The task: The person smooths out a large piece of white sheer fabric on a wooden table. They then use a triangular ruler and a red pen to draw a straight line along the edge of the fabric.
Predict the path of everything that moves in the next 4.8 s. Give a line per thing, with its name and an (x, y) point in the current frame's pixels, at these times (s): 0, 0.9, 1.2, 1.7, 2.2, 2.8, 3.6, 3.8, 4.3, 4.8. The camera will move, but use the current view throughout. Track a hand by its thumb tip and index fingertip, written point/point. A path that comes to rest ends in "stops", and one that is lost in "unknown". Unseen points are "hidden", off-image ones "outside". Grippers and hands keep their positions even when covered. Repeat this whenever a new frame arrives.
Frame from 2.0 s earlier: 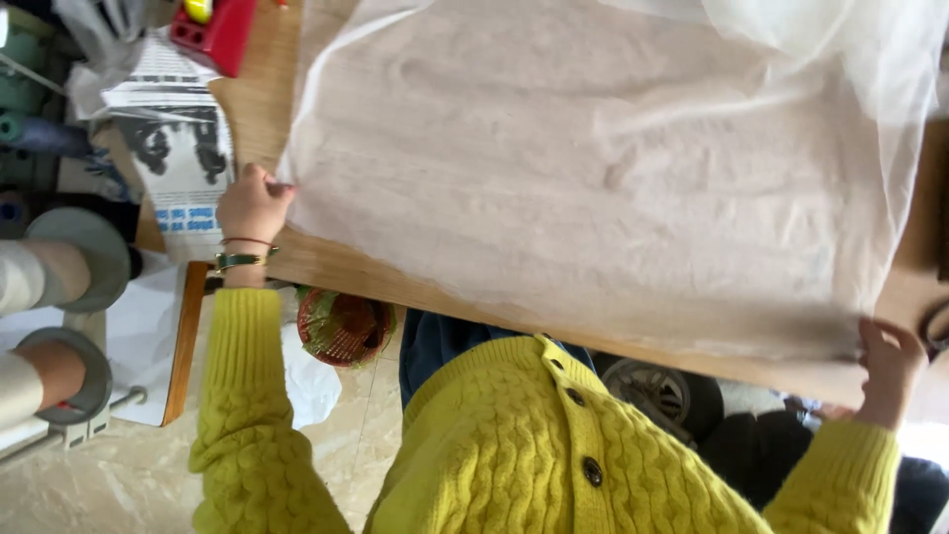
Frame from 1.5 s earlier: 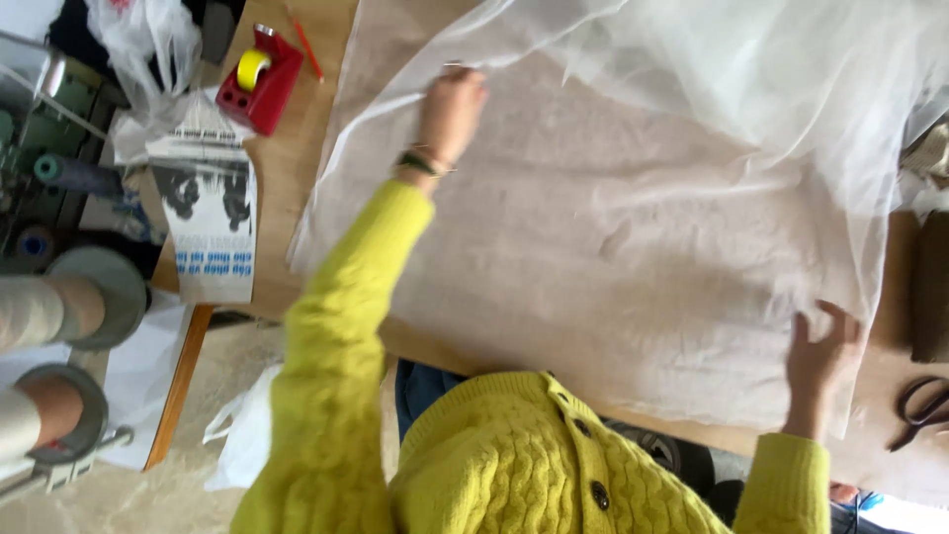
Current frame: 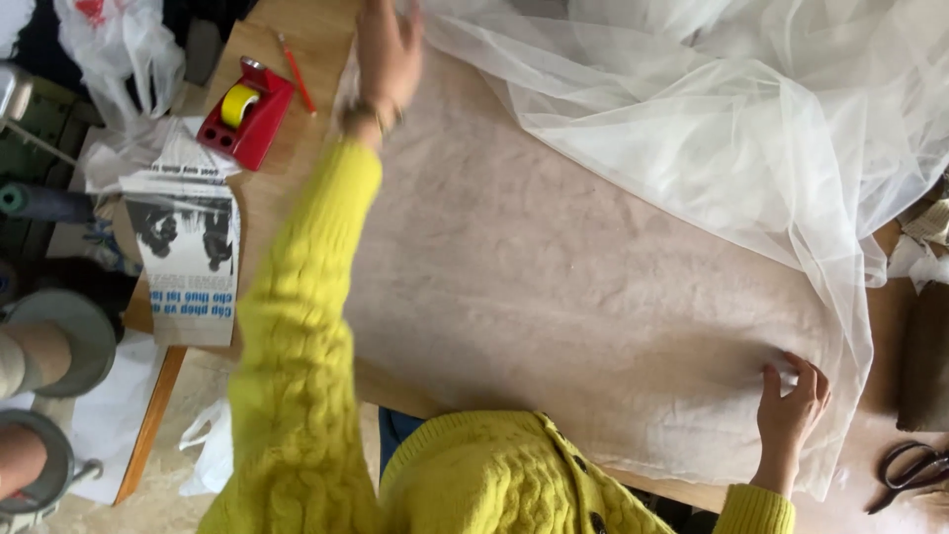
white sheer fabric: (623, 215) (591, 258) (602, 245) (606, 238) (621, 226) (613, 228) (566, 260) (563, 264) (565, 266) (571, 257)
right hand: (771, 370)/(784, 355) (690, 406)/(708, 389) (681, 406)/(698, 389) (682, 413)/(703, 397) (684, 410)/(707, 394) (687, 399)/(705, 382) (670, 400)/(687, 383) (672, 402)/(687, 386) stops

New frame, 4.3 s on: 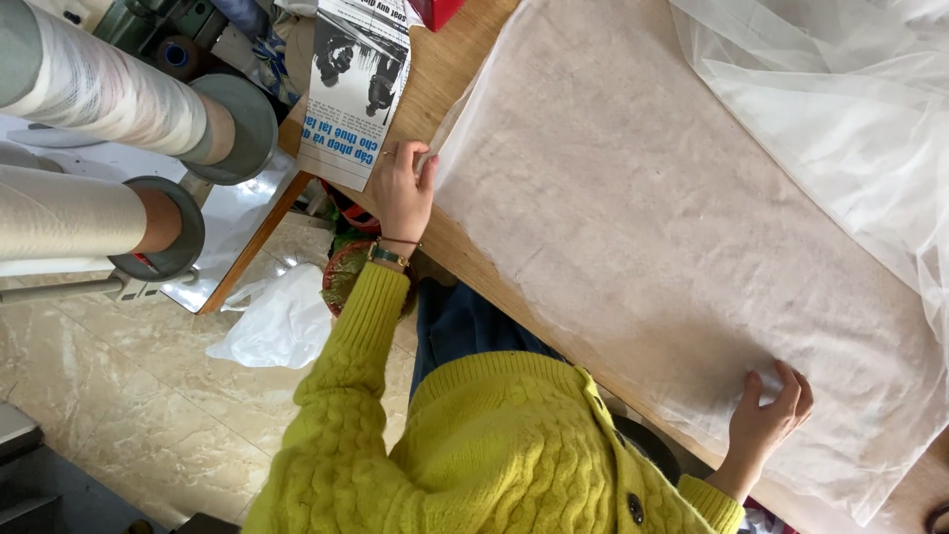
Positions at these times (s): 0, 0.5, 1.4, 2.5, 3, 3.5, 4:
white sheer fabric: (712, 200) (718, 195) (725, 196) (731, 223) (670, 195) (718, 237) (695, 261)
left hand: (434, 155)/(426, 154) (492, 185)/(475, 173) (457, 153)/(449, 158) (448, 142)/(430, 100) (449, 116)/(444, 75) (587, 268)/(591, 239) (673, 388)/(689, 366)
right hand: (752, 377)/(774, 365) (754, 378)/(776, 366) (754, 379)/(776, 366) (758, 377)/(782, 367) (769, 398)/(802, 393) (808, 445)/(839, 442) (880, 473)/(915, 470)

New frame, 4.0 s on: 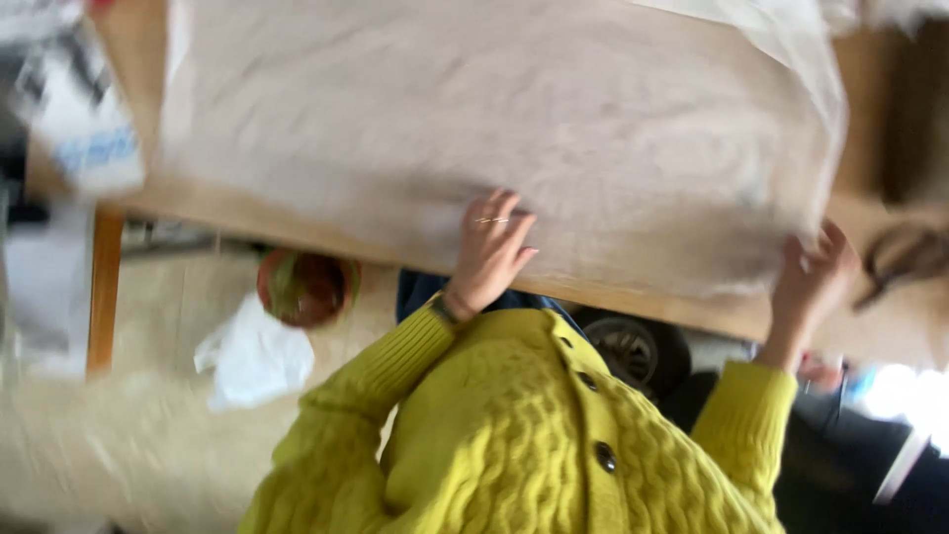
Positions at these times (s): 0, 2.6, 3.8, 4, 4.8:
white sheer fabric: (504, 111) hidden (525, 40) (516, 35) (482, 26)
left hand: (532, 248)/(529, 218) (588, 248)/(582, 201) (580, 263)/(575, 205) (578, 261)/(575, 206) (535, 208)/(532, 168)

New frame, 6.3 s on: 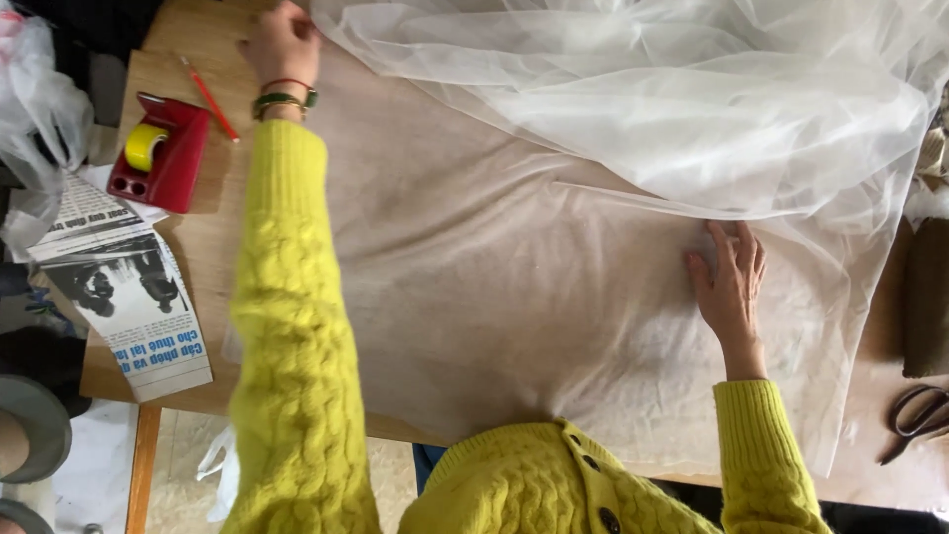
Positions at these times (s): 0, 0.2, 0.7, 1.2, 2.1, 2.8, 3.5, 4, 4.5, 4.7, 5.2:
white sheer fabric: (578, 200) (570, 204) (568, 213) (548, 228) (580, 211) (588, 209) (590, 213) (588, 204) (580, 213) (587, 205) (587, 210)
left hand: (306, 29)/(312, 26) (278, 4)/(280, 18) (355, 140)/(331, 107) (415, 326)/(375, 293) (285, 263)/(265, 271) (267, 234)/(243, 228) (258, 256)/(244, 249) (261, 268)/(229, 270) (264, 272)/(248, 277) (267, 252)/(249, 255) (301, 253)/(281, 261)
right hand: (695, 257)/(711, 226) (697, 256)/(712, 223) (700, 264)/(716, 230) (697, 308)/(710, 277) stops

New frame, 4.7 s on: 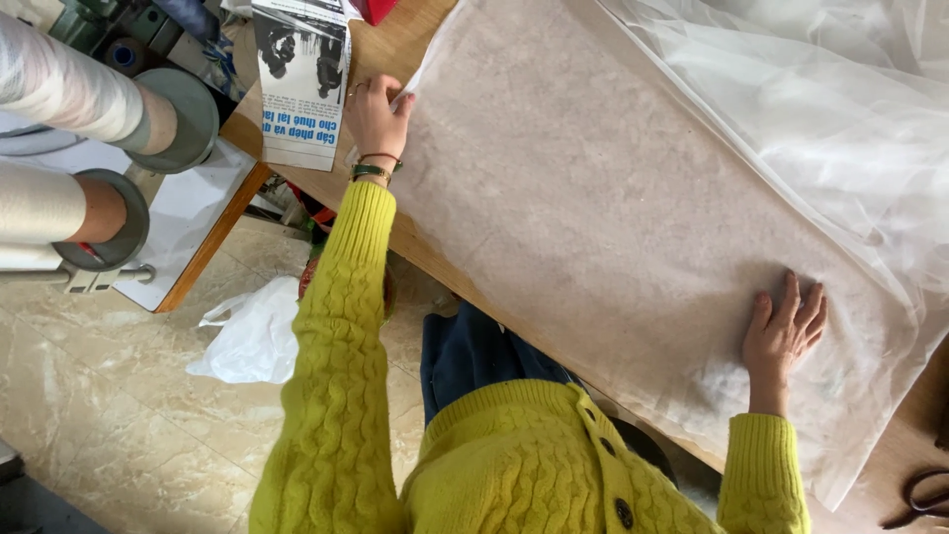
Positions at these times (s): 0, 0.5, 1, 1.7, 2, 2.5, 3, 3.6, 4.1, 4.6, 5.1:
white sheer fabric: (682, 193) (685, 190) (686, 189) (680, 193) (673, 194) (644, 193) (694, 225) (699, 233) (696, 265) stops
left hand: (411, 95)/(398, 89) (444, 102)/(427, 100) (448, 96)/(441, 97) (410, 77)/(395, 60) (502, 200)/(489, 148) (526, 226)/(521, 179) (679, 413)/(707, 374) (689, 441)/(717, 403) (682, 445)/(714, 408) (682, 446)/(709, 409) (681, 443)/(697, 429)
right hand: (765, 295)/(791, 275) (765, 294)/(790, 273) (766, 293)/(790, 272) (765, 295)/(791, 273) (762, 295)/(789, 275) (784, 367)/(824, 356) (791, 470)/(826, 460) (791, 483)/(806, 467) (796, 458)/(797, 441) (782, 441)/(783, 425) (759, 420)/(759, 406)

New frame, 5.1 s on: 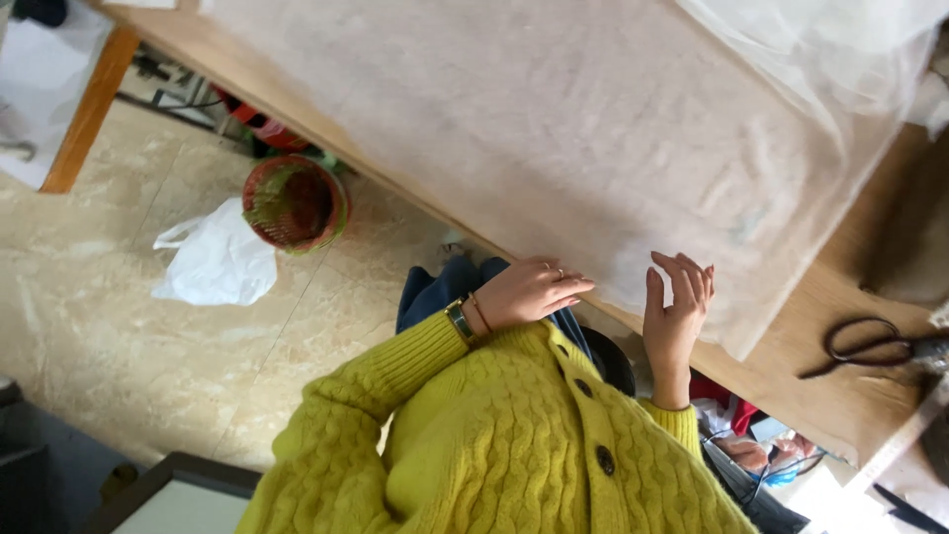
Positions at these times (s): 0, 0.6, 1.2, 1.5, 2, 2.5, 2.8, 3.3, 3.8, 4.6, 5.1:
left hand: (577, 301)/(594, 285) (503, 286)/(512, 274) (557, 278)/(577, 273) (624, 278)/(627, 276) (661, 278)/(660, 275) (645, 269)/(648, 264) (652, 266)/(655, 260) (654, 253)/(653, 243) stops
right hand: (654, 270)/(655, 254) (555, 254)/(550, 238) (612, 271)/(614, 263) (695, 284)/(689, 274) (763, 279)/(761, 270) (753, 269)/(754, 262) (774, 259)/(771, 249) (899, 218)/(900, 209) (945, 190)/(940, 181) outside outside

